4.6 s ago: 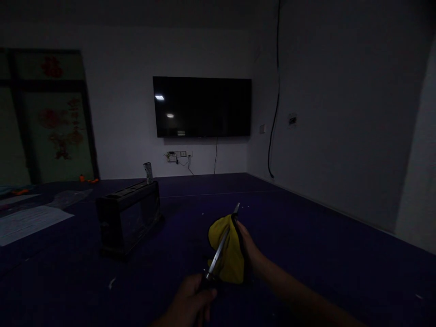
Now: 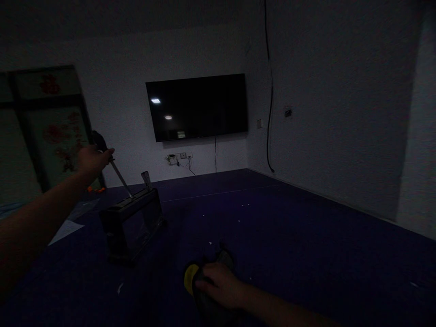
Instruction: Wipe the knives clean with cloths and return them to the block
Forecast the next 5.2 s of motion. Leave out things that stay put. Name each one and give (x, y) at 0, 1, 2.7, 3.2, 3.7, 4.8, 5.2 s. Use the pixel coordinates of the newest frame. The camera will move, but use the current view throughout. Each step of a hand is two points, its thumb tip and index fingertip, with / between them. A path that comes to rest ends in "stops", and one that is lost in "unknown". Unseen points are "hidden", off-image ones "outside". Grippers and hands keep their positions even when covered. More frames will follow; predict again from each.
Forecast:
black-handled knife: (111, 163) (131, 184) (118, 190) (118, 190) (134, 172) (194, 171) (232, 161)
yellow and gray cloth: (208, 283) (206, 281) (197, 293) (195, 292) (197, 308) stops
black knife block: (133, 224) (133, 224) (125, 228) (133, 221) (141, 214) (202, 220) (238, 204)
cleaver with silver handle: (146, 181) (146, 181) (146, 181) (146, 181) (164, 167) (229, 170) (259, 164)
left hand: (113, 150)/(107, 154) (136, 189)/(127, 190) (111, 209)/(86, 215) unknown
right hand: (195, 289)/(202, 290) (195, 288)/(202, 289) (176, 297)/(186, 299) (174, 299)/(181, 294) (194, 229)/(195, 214) (223, 186)/(227, 173) (254, 181)/(272, 167)

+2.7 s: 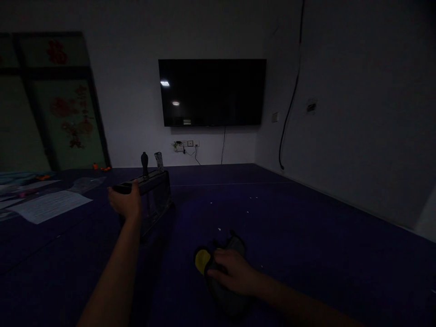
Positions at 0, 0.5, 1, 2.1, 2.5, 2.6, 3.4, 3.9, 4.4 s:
black-handled knife: (144, 163) (144, 163) (162, 147) (235, 149) (277, 143) (289, 145) (296, 159) (292, 160) (292, 160)
yellow and gray cloth: (221, 272) (222, 271) (226, 286) stops
black knife block: (147, 203) (156, 198) (166, 191) (239, 203) (277, 190) (284, 190) (290, 199) (287, 200) (301, 199)
cleaver with silver handle: (159, 163) (159, 163) (181, 149) (258, 157) (299, 151) (309, 153) (306, 165) stops
right hand: (207, 274)/(216, 277) (212, 275)/(213, 272) (229, 210)/(227, 196) (272, 168)/(270, 156) (305, 166)/(326, 153) (312, 169)/(338, 159) (303, 177)/(330, 176) (299, 176)/(323, 174) (249, 193)/(246, 181)

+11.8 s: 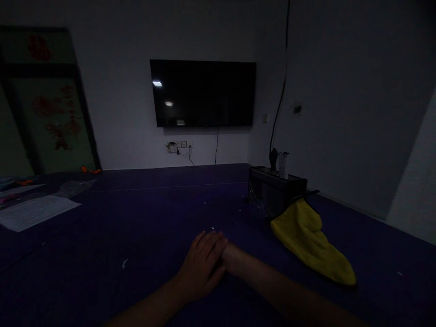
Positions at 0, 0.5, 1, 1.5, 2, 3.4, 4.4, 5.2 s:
black-handled knife: (273, 159) (273, 159) (273, 159) (273, 159) (273, 159) (273, 159) (276, 118) (203, 140)
black knife block: (275, 193) (275, 193) (275, 193) (275, 193) (274, 193) (274, 192) (266, 165) (210, 195)
cleaver with silver handle: (283, 164) (283, 164) (283, 164) (283, 164) (283, 164) (283, 164) (305, 127) (232, 145)
left hand: (223, 269)/(228, 244) (217, 262)/(218, 262) (223, 268)/(211, 275) (224, 268)/(212, 277) (222, 266)/(214, 274) (221, 264)/(216, 272) (219, 237)/(218, 226) (171, 159)/(178, 159)

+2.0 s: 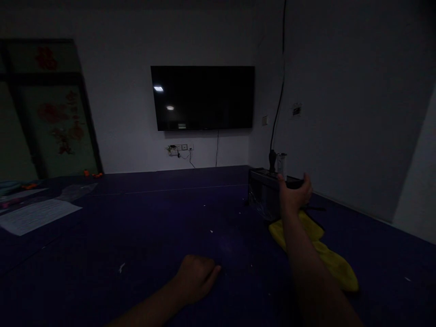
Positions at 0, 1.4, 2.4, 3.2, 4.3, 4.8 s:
black-handled knife: (272, 161) (272, 161) (269, 120) (198, 146) (145, 167) (138, 168)
yellow and gray cloth: (317, 249) (317, 249) (317, 249) (317, 249) (317, 249) (295, 242)
black knife block: (272, 194) (271, 194) (261, 166) (201, 197) (137, 202) (129, 204)
cleaver with silver handle: (282, 166) (282, 166) (299, 129) (226, 148) (158, 164) (150, 163)
left hand: (218, 270)/(210, 279) (218, 268)/(212, 277) (214, 240)/(214, 229) (165, 162)/(174, 162) (132, 183)/(112, 184) (124, 186)/(102, 188)
right hand: (279, 175)/(306, 174) (274, 179)/(305, 176) (287, 150)/(313, 138) (229, 165)/(231, 154) (247, 172)/(247, 172) unknown

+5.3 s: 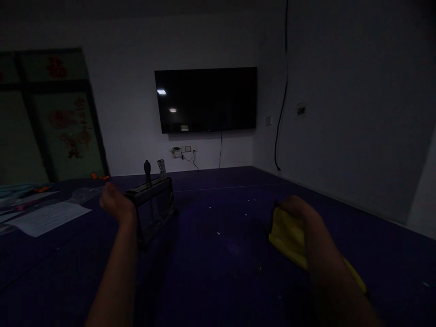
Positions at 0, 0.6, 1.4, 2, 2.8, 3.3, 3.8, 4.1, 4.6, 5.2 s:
yellow and gray cloth: (296, 242) (214, 255) (205, 256) (212, 276) (224, 269) (225, 266) (225, 270) (225, 270) (249, 262) (241, 262)
cleaver with silver handle: (162, 170) (162, 170) (162, 170) (162, 170) (172, 167) (173, 161) (176, 148) (203, 159) (226, 242) (227, 228)
right hand: (273, 191)/(272, 189) (223, 187)/(218, 172) (206, 208)/(201, 210) (215, 237)/(203, 254) (226, 239)/(216, 257) (226, 238)/(217, 254) (226, 238)/(217, 255) (228, 234)/(217, 247) (236, 230)/(228, 232) (232, 225)/(230, 222)

